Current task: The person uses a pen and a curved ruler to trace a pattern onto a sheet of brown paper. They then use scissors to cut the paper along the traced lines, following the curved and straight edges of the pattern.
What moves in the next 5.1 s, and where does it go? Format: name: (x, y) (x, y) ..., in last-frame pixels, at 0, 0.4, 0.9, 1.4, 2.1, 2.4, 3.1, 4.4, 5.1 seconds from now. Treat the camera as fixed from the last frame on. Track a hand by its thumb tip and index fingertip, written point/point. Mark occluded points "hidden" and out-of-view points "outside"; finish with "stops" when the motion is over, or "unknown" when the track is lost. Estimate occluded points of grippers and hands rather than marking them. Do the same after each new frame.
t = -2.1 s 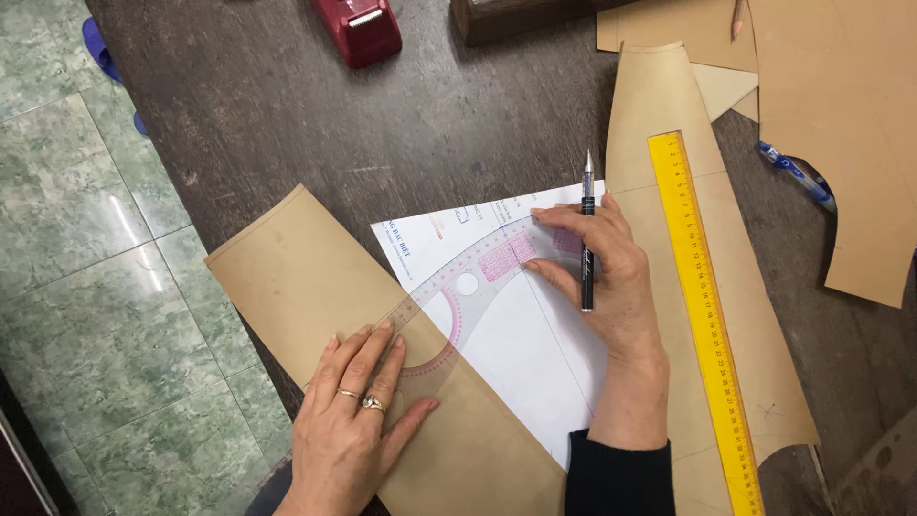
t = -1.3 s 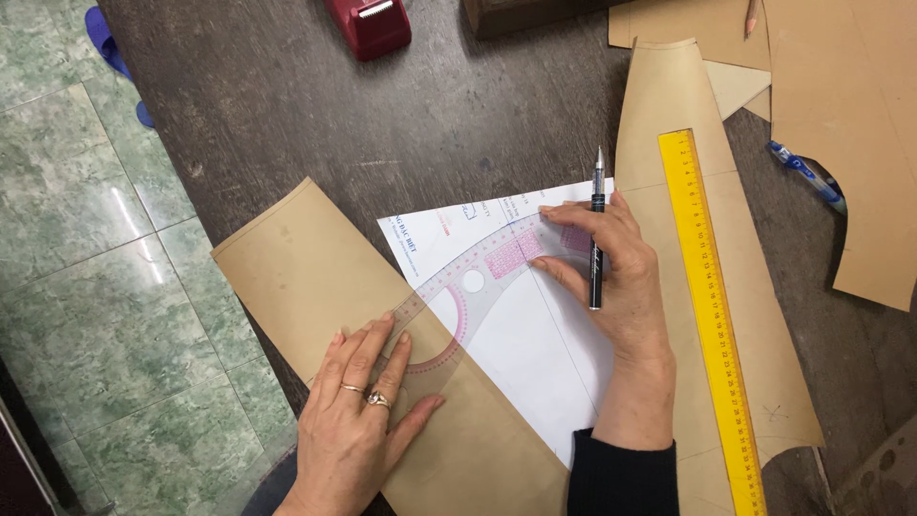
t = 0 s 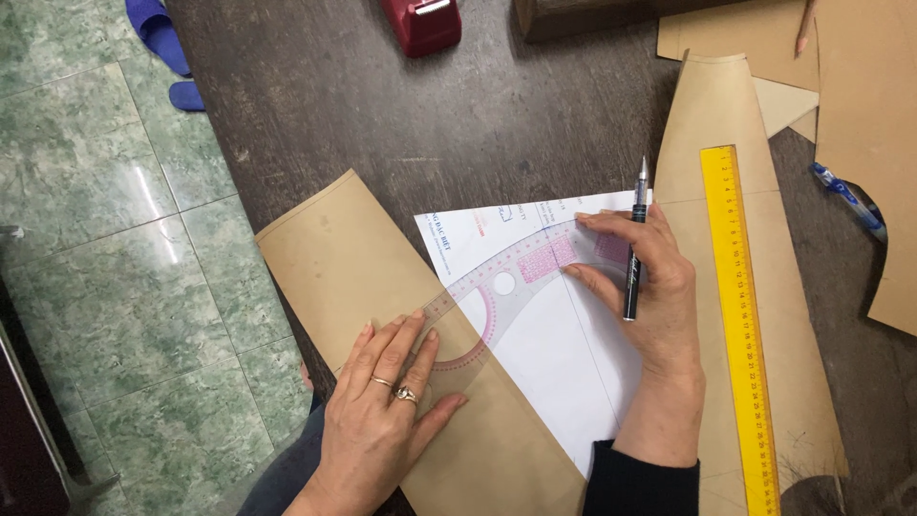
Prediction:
clear curved ruler with pink markings: (470, 304) (469, 304) (470, 302) (476, 299) (478, 300) (478, 299) (463, 300) (453, 306) (451, 310)
black pen: (638, 241) (637, 240) (635, 238) (640, 235) (640, 237) (641, 236) (639, 235) (508, 241) (498, 245)
left hand: (462, 392)/(435, 338) (462, 386)/(435, 337) (462, 384)/(437, 334) (463, 382)/(440, 331) (465, 381)/(443, 331) (465, 382)/(442, 330) (524, 358)/(502, 278) (533, 336)/(490, 307) (539, 343)/(496, 280)
right hand: (568, 269)/(590, 226) (566, 267)/(589, 225) (566, 263)/(589, 225) (570, 261)/(595, 220) (571, 261)/(593, 221) (571, 261)/(595, 220) (571, 262)/(593, 221) (466, 262)/(464, 261) (458, 264)/(464, 269)

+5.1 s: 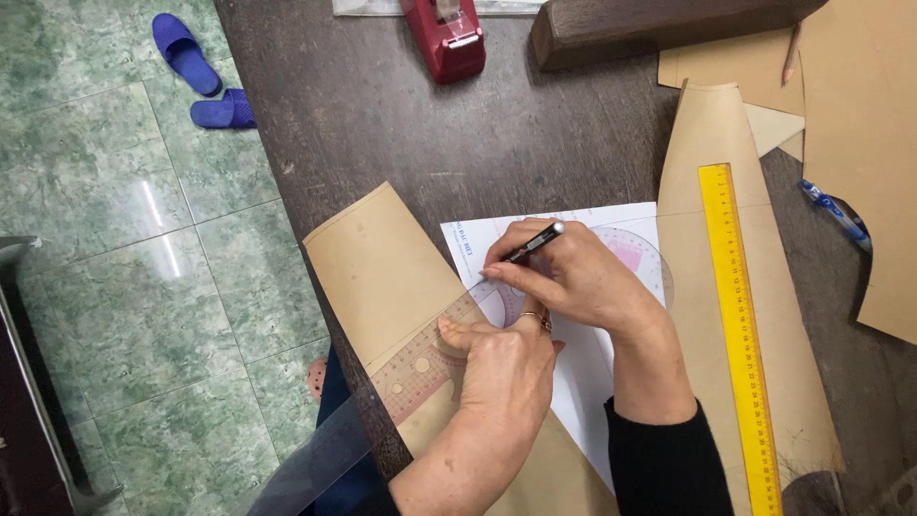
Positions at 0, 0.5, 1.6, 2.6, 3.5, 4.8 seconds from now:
clear curved ruler with pink markings: (471, 314) (473, 312) (484, 301) (558, 258) hidden (715, 259)
black pen: (523, 251) (607, 211) (671, 259) (672, 260) outside (720, 264)
left hand: (554, 346)/(514, 287) (554, 352)/(528, 269) (538, 344)/(523, 277) (549, 296)/(535, 246) unknown
right hand: (487, 268)/(491, 272) (565, 225)/(563, 225) (639, 238)/(625, 221) (620, 270)/(639, 229) outside/(902, 180) (708, 320)/(678, 262)

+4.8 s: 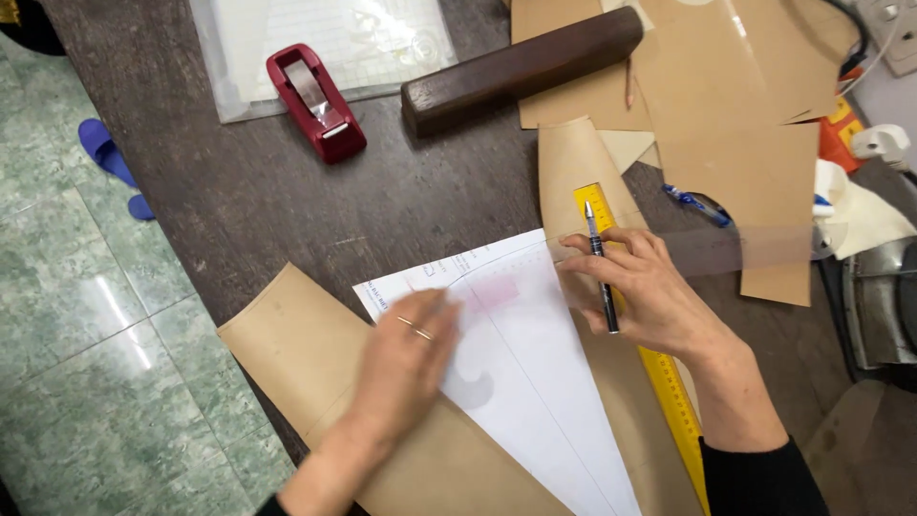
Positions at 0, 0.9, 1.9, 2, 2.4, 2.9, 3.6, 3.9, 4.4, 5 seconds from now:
clear curved ruler with pink markings: (587, 267) (559, 263) (552, 260) (554, 259) (554, 257) stops
left hand: (453, 329)/(452, 300) (457, 352)/(473, 308) (479, 349)/(481, 308) (480, 348)/(482, 307) stops
right hand: (605, 318)/(564, 274) (543, 304)/(549, 263) (533, 299)/(543, 264) (534, 298)/(543, 263) (534, 297)/(544, 260) (541, 299)/(554, 255) stops

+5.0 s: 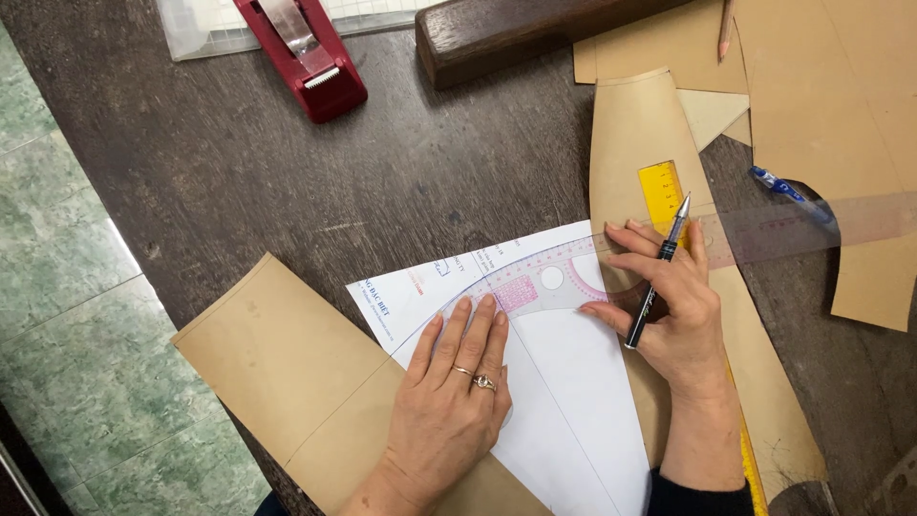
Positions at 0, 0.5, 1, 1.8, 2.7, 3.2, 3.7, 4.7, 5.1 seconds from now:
clear curved ruler with pink markings: (610, 259) (609, 260) (608, 259) (613, 260) (638, 255) (609, 268) (616, 263) (606, 318) (614, 311)
black pen: (661, 271) (659, 271) (662, 270) (697, 271) (546, 236) (621, 206) (659, 196) (664, 431) (665, 437)
left hand: (500, 366)/(504, 316) (523, 360)/(515, 307) (537, 352)/(542, 288) (553, 343)/(561, 277) (550, 348)/(548, 302) (549, 344)/(552, 283) (541, 344)/(553, 287) (491, 446)/(474, 385) (487, 409)/(466, 360)
right hand: (582, 308)/(606, 263) (580, 311)/(606, 261) (582, 310)/(608, 262) (642, 281)/(649, 233) (505, 256)/(501, 257) (572, 222)/(571, 231) (609, 206)/(606, 210) (644, 397)/(636, 368) (653, 409)/(663, 373)

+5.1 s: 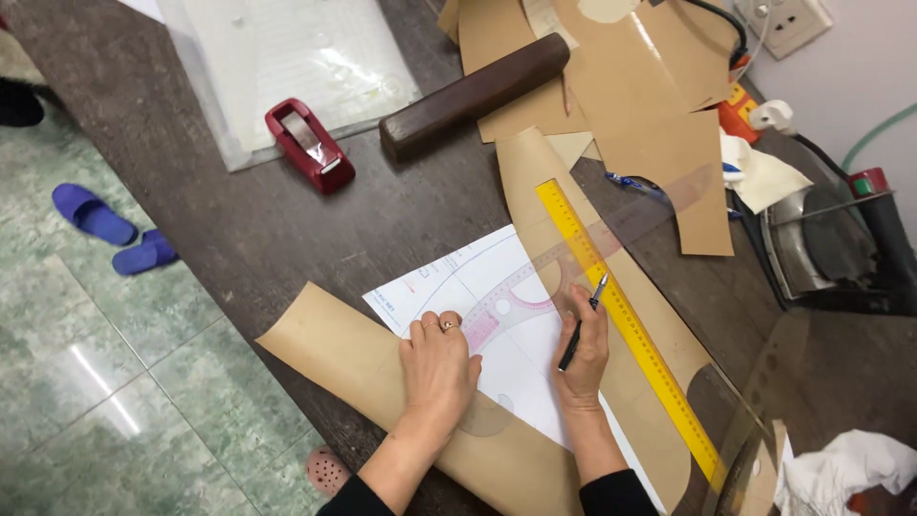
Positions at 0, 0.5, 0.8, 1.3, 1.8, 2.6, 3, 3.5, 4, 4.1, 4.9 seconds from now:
clear curved ruler with pink markings: (547, 275) (569, 272) (494, 119) (420, 14) (437, 15) stops
black pen: (582, 327) (598, 324) (608, 322) (654, 269) (648, 227) (631, 239) stops
green-handled scissors: hidden (781, 503) (781, 503) (781, 503) (781, 503) (781, 503) outside outside outside outside outside
left hand: (476, 361)/(454, 327) (453, 337)/(459, 318) (370, 187)/(370, 169) (290, 41)/(292, 29) (309, 20)/(305, 3) (405, 332)/(421, 349) (407, 367)/(438, 365) (404, 425)/(434, 398) (406, 449)/(435, 407) (408, 451)/(432, 416) (404, 459)/(431, 427)
right hand: (575, 317)/(574, 292) (588, 318)/(598, 294) (596, 317)/(612, 291) (649, 284)/(653, 262) (641, 235)/(656, 231) outside outside outside outside outside outside

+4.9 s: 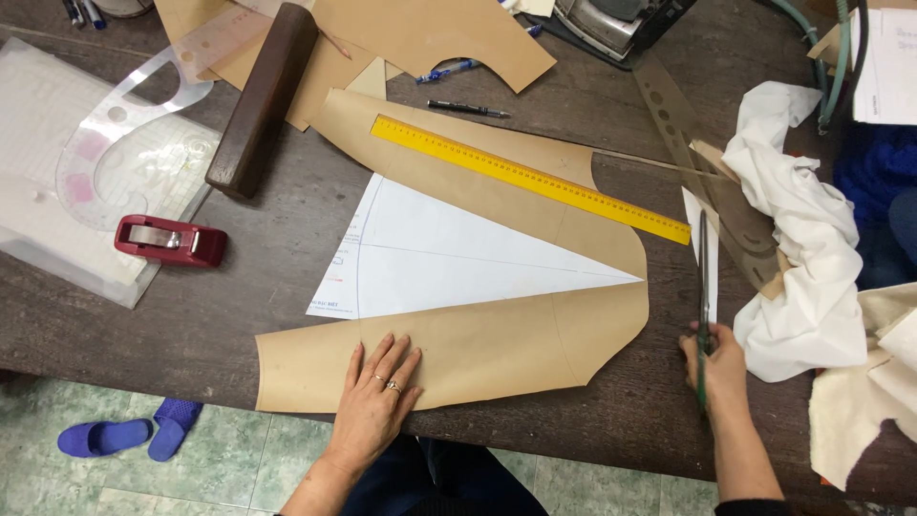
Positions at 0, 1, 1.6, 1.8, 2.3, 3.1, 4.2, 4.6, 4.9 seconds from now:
yellow straight ruler: (530, 179) (549, 187) (483, 81) (446, 63) (382, 112) stops
green-handled scissors: (704, 308) (648, 343) (628, 346) (614, 352) (619, 359) (609, 253) (661, 434) (644, 439) (636, 436)
brown paper pattern with white triangular insert: (467, 261) (467, 261) (467, 261) (467, 261) (466, 272) (500, 232) (480, 235) stops
left hand: (420, 388)/(419, 352) (434, 177)/(433, 142) (383, 100)/(363, 92) (366, 79)/(347, 72) (454, 147)/(438, 146) (363, 199)/(352, 217) (352, 277)/(337, 265) (437, 320)/(443, 282) (465, 327)/(463, 288)
right hand: (681, 336)/(697, 328) (603, 361)/(623, 370) (591, 370)/(612, 381) (582, 374)/(600, 384) (583, 393)/(598, 388) (594, 298)/(603, 282) outside/(667, 463) (647, 464)/(619, 480) (637, 457)/(613, 474)

